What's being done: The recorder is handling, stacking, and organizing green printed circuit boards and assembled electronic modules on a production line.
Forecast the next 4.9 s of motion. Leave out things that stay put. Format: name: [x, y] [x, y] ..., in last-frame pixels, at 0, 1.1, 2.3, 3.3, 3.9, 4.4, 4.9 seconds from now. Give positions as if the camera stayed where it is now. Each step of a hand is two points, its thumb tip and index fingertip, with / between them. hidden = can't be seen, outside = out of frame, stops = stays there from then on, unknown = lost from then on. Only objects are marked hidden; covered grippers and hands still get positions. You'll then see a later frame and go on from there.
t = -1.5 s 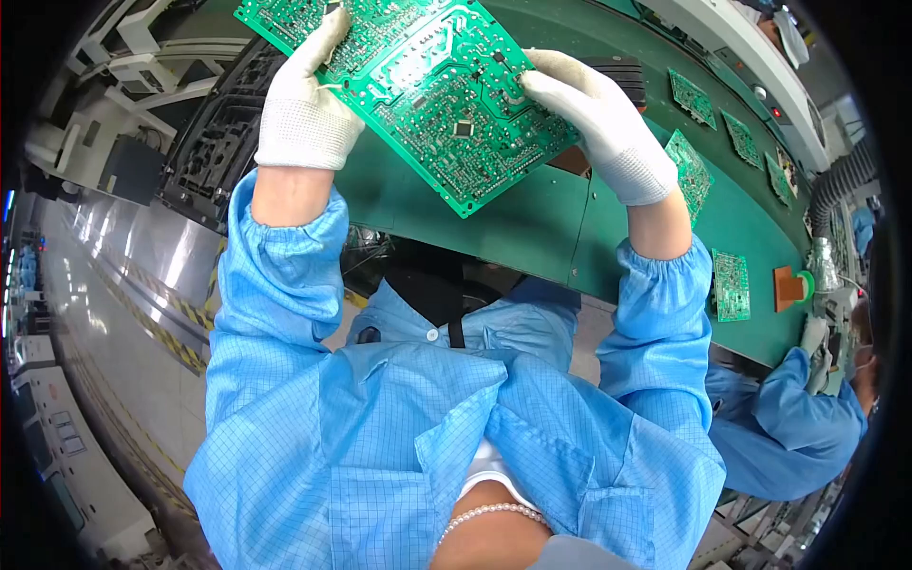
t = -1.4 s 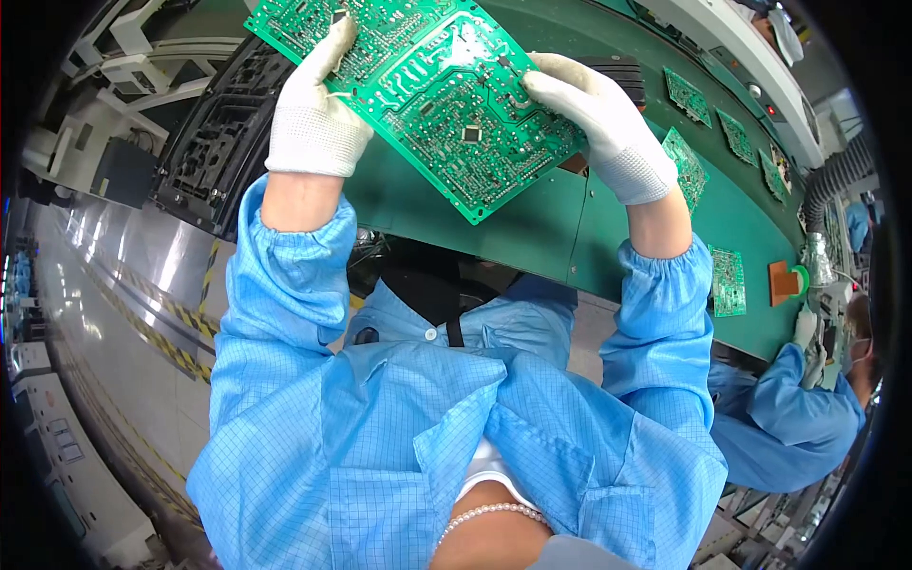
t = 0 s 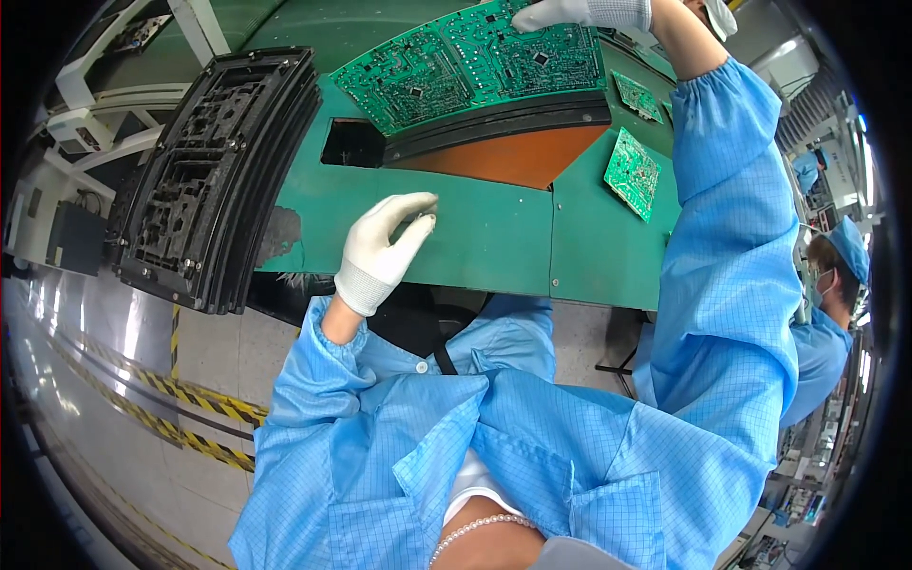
green circuit board: [406, 83] [405, 0] [415, 69] [422, 34] [497, 19] stops
green circuit board: [527, 51] [596, 12] [557, 58] stops
left hand: [424, 224]/[426, 202] [404, 5]/outside [370, 59]/[385, 51] [321, 63]/[352, 79] [502, 158]/[497, 84] [398, 88]/[397, 88] [432, 113]/[428, 91]
right hand: [517, 29]/[487, 8] outside [447, 23]/[438, 32] [433, 35]/[423, 42] outside [478, 71]/[502, 74] [476, 76]/[504, 82]

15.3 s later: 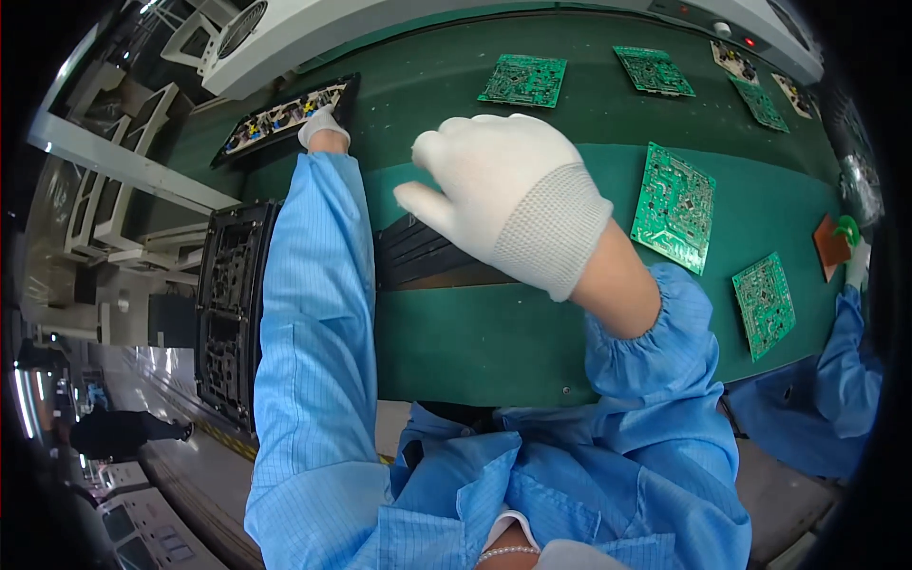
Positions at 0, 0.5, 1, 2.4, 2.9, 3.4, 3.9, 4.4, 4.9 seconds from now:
black carrier tray: [285, 120] [295, 84] [196, 344] [219, 335] [225, 327] stops
long green double circuit board panel: [284, 118] [247, 175] [187, 326] [212, 330] [219, 321] stops
left hand: [303, 144]/[293, 130] [250, 109]/[285, 99] [169, 428]/[155, 423] [181, 434]/[185, 425] [209, 456]/[198, 447] [239, 463]/[227, 456] [232, 456]/[212, 445] [192, 419]/[181, 405] [171, 389]/[168, 370]
right hand: [383, 217]/[423, 194] [373, 202]/[409, 178] [390, 200]/[415, 167] [387, 193]/[407, 158] [417, 158]/[428, 128] [421, 155]/[429, 126] [422, 154]/[429, 125] [417, 159]/[427, 131] [410, 169]/[425, 138]

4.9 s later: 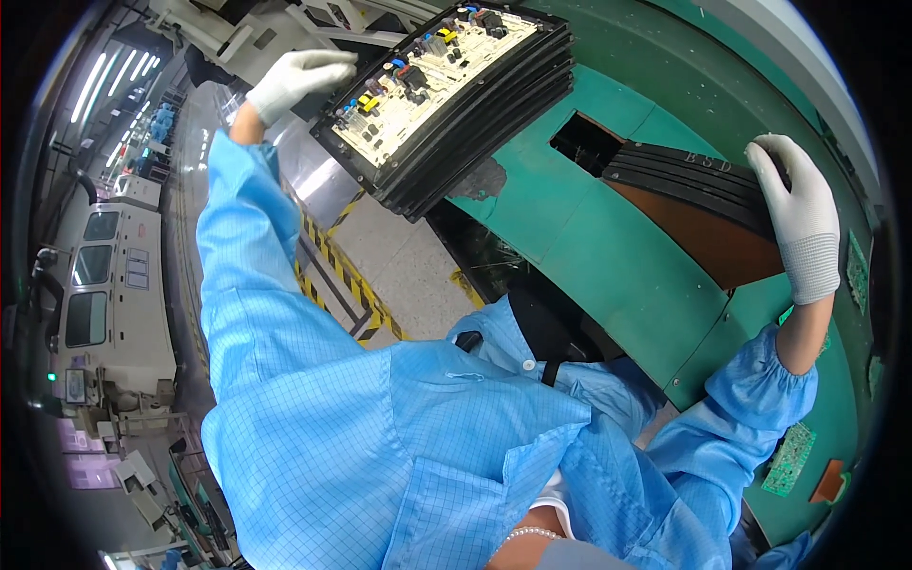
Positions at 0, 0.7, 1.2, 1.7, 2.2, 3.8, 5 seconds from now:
long green double circuit board panel: [426, 83] [426, 83] [426, 83] [426, 83] [426, 83] [424, 82] [347, 25]
left hand: [346, 74]/[351, 64] [399, 38]/[406, 27] [452, 8]/outside [459, 5]/outside [501, 8]/outside [430, 45]/[421, 34] outside

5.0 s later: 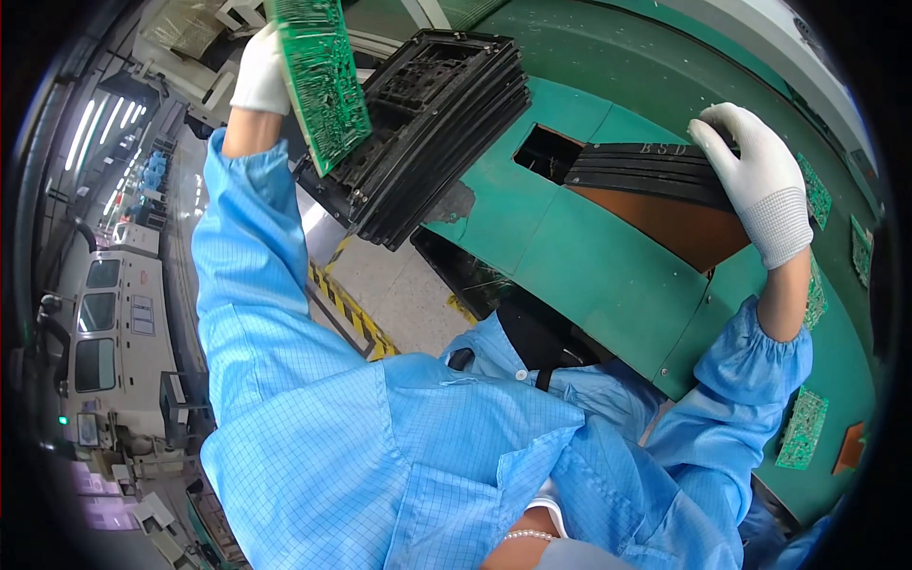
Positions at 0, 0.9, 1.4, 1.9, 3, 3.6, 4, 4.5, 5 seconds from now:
long green double circuit board panel: [319, 71] [559, 177] [567, 173] [576, 165] [575, 165] [582, 166] [590, 154] [609, 136] [663, 123]
left hand: [292, 15]/[311, 9] [523, 152]/[571, 142] [543, 140]/[579, 134] [493, 99]/[539, 98] [570, 144]/[582, 122] [577, 148]/[585, 117] [582, 136]/[594, 109] [589, 125]/[596, 116] [635, 108]/[632, 105]
right hand: [698, 125]/[711, 123] [644, 108]/[614, 124] [646, 104]/[617, 122] [637, 114]/[625, 121] [624, 121]/[618, 120] [796, 118]/[776, 77] unknown

